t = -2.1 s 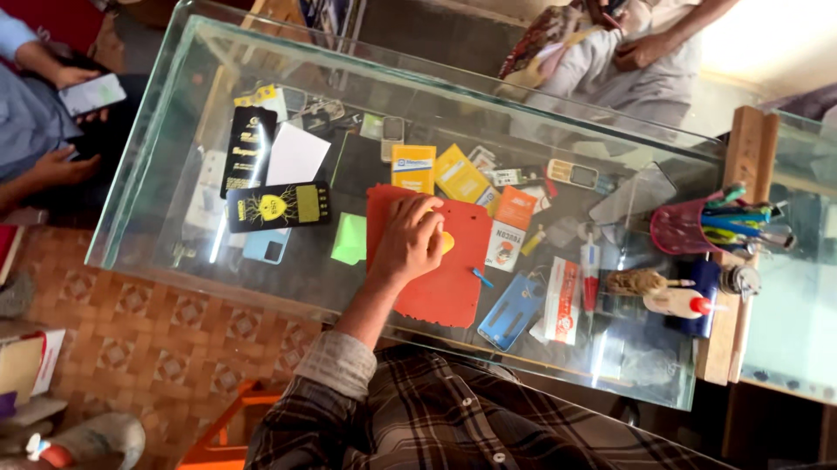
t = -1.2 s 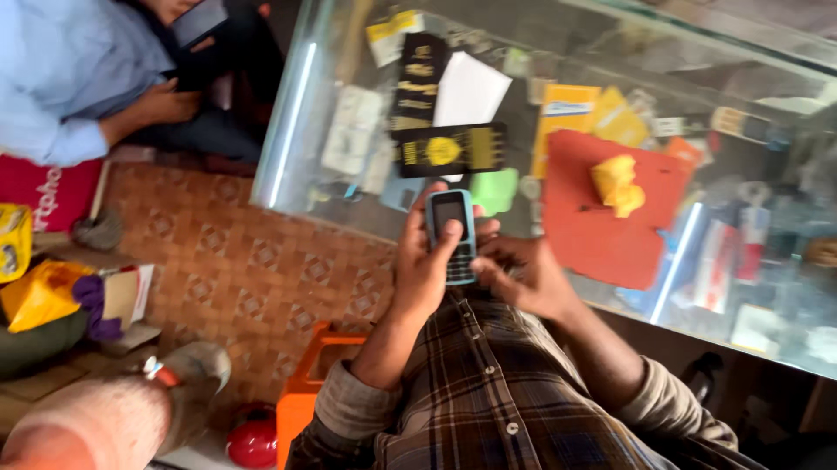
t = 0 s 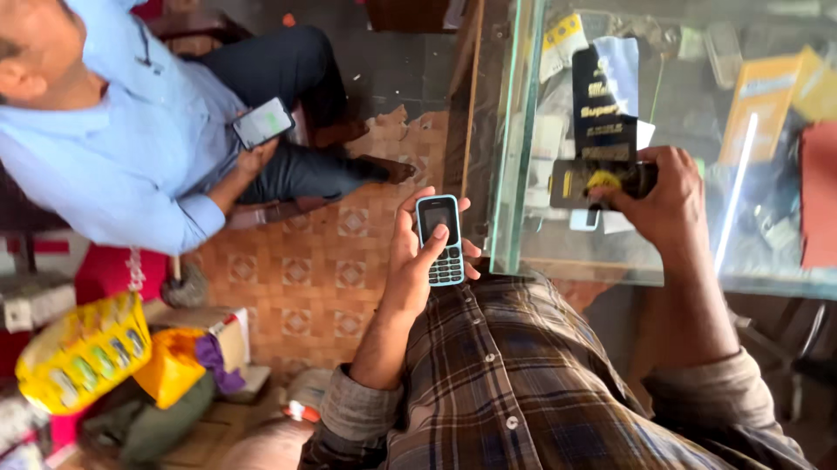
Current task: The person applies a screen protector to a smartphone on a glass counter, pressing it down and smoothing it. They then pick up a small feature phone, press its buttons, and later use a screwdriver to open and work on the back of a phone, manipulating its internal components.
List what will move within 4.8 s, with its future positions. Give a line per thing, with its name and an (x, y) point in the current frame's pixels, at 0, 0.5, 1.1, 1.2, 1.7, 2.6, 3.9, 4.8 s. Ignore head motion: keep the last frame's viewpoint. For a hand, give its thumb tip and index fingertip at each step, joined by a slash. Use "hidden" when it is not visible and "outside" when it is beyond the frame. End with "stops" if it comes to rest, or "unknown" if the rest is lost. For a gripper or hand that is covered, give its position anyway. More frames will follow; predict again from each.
light blue feature phone: (441, 240) (426, 221) (350, 196) (343, 194) (264, 114) outside outside outside
black and yellow screen protector pack: (603, 184) (776, 317) (653, 179) (653, 179) hidden hidden hidden hidden
black Super X protector sheet: (604, 104) (604, 104) (604, 104) (604, 104) (599, 120) outside outside hidden
white paper sheet: (638, 141) (638, 141) (638, 141) (638, 141) (638, 141) outside outside hidden
left hand: (443, 227)/(431, 189) (428, 219)/(432, 170) (344, 197)/(338, 148) (341, 201)/(334, 152) (264, 112)/(254, 78) outside outside outside
right hand: (598, 192)/(643, 160) (784, 313)/(779, 287) (568, 306)/(564, 305) (604, 228)/(626, 237) (566, 161)/(623, 163) outside outside outside

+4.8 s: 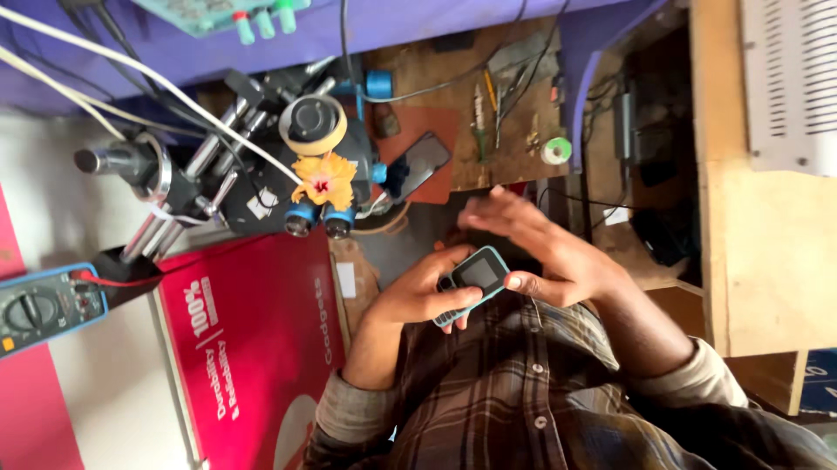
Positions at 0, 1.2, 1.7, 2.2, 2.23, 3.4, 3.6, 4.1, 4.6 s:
light blue feature phone: (471, 283) (480, 223) (511, 225) (499, 224) (497, 224) (505, 248) (515, 262) (545, 278) (561, 289)
black charging cable: (588, 201) (556, 260) (550, 274) (550, 264) (548, 264) (562, 301) (554, 332) (568, 357) (577, 366)
left hand: (476, 293)/(488, 269) (482, 239)/(441, 177) (500, 233)/(485, 191) (502, 238)/(459, 182) (501, 239)/(455, 180) (527, 283)/(438, 196) (532, 312)/(461, 204) (543, 339)/(516, 214) (554, 340)/(553, 239)
right hand: (502, 276)/(490, 229) (583, 268)/(572, 255) (556, 280)/(570, 273) (556, 274)/(568, 271) (555, 274)/(565, 272) (575, 302)/(575, 273) (718, 218)/(696, 211) (698, 183)/(697, 206) (693, 185)/(697, 210)

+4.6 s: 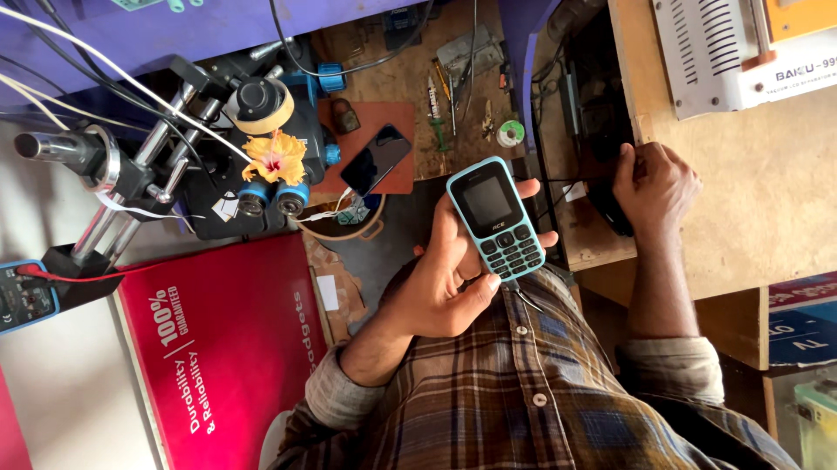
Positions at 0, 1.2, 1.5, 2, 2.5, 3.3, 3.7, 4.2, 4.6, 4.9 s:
light blue feature phone: (496, 219) (553, 223) (528, 209) (547, 205) (552, 192) (538, 197) stops
black charging cable: (519, 294) (519, 305) (498, 283) (519, 279) (540, 276) (533, 276) (530, 278) hidden hidden hidden
left hand: (496, 272)/(482, 170) (556, 251)/(573, 198) (543, 241)/(550, 189) (560, 238)/(558, 163) (556, 215)/(554, 146) (556, 226)/(543, 154) (550, 231)/(543, 161) stops
right hand: (628, 138)/(634, 162) (603, 142)/(609, 158) (591, 141)/(597, 155) (615, 147)/(623, 164) (619, 141)/(627, 162) stops

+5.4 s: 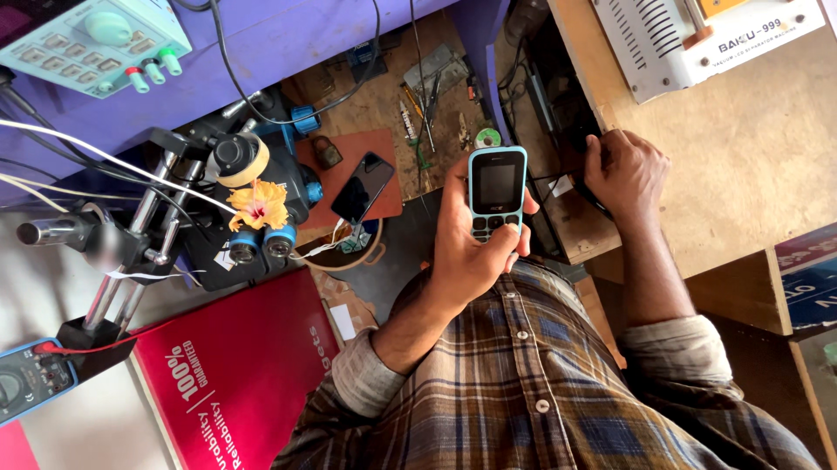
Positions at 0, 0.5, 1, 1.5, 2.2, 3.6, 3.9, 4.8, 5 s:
light blue feature phone: (497, 197) (494, 195) (472, 186) (466, 187) (467, 189) (473, 189) (478, 196) (481, 201) (489, 208)
left hand: (513, 224)/(495, 158) (510, 221)/(493, 156) (492, 207)/(469, 150) (490, 205)/(459, 153) (490, 202)/(458, 156) (474, 181)/(471, 166) (482, 188)/(469, 165) (504, 218)/(449, 138) (512, 223)/(464, 144)
right hand: (589, 130)/(601, 147) (589, 128)/(600, 147) (509, 242)/(507, 236) (483, 249)/(480, 246) (487, 247)/(486, 232) (499, 222)/(518, 190) (504, 220)/(526, 194) (513, 247)/(512, 203) (538, 256)/(518, 213)

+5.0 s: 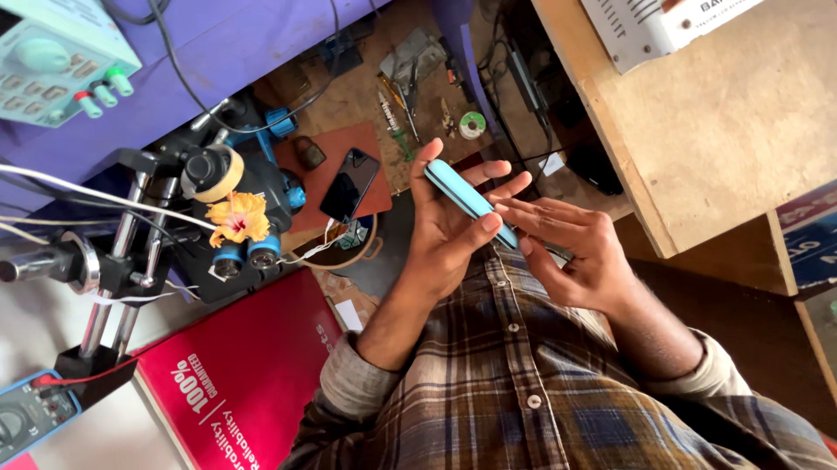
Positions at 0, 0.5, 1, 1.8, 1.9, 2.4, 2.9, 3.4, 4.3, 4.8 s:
light blue feature phone: (471, 204) (523, 209) (650, 234) outside outside outside outside outside outside outside
left hand: (495, 218)/(439, 139) (553, 236)/(513, 152) (669, 267)/(655, 175) outside outside outside outside outside outside outside
right hand: (526, 248)/(501, 206) (562, 266)/(545, 214) (655, 292)/(673, 260) outside outside outside outside outside outside outside

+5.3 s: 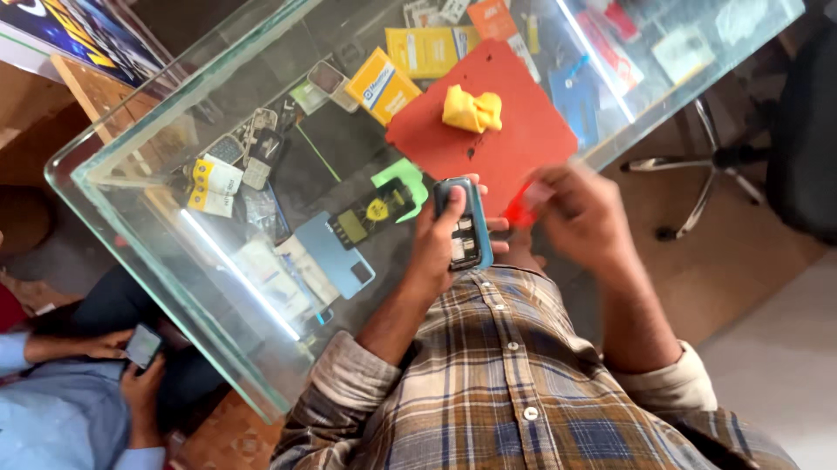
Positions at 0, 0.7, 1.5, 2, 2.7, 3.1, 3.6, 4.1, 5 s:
light blue feature phone: (459, 225) (517, 142) (459, 143) (455, 148) (506, 110) (510, 92) (530, 81) (516, 89) (531, 91)
yellow cloth: (472, 111) (472, 111) (472, 111) (534, 32) (552, 10) stops
blue phone back cover: (481, 228) (519, 108) outside stops
red phone battery: (523, 206) (639, 20) stops
left hand: (451, 186)/(475, 178) (483, 121)/(502, 88) (406, 137)/(447, 88) (403, 150)/(435, 109) (455, 103)/(483, 62) (467, 102)/(471, 58) (518, 116)/(471, 67) (510, 123)/(466, 86) (528, 133)/(473, 77)
right hand: (538, 196)/(538, 179) (541, 160)/(521, 95) (522, 88)/(503, 54) (546, 47)/(544, 38) (554, 171)/(551, 78) (547, 128)/(545, 58) (556, 99)/(565, 26) (547, 105)/(555, 28) (559, 115)/(583, 13)

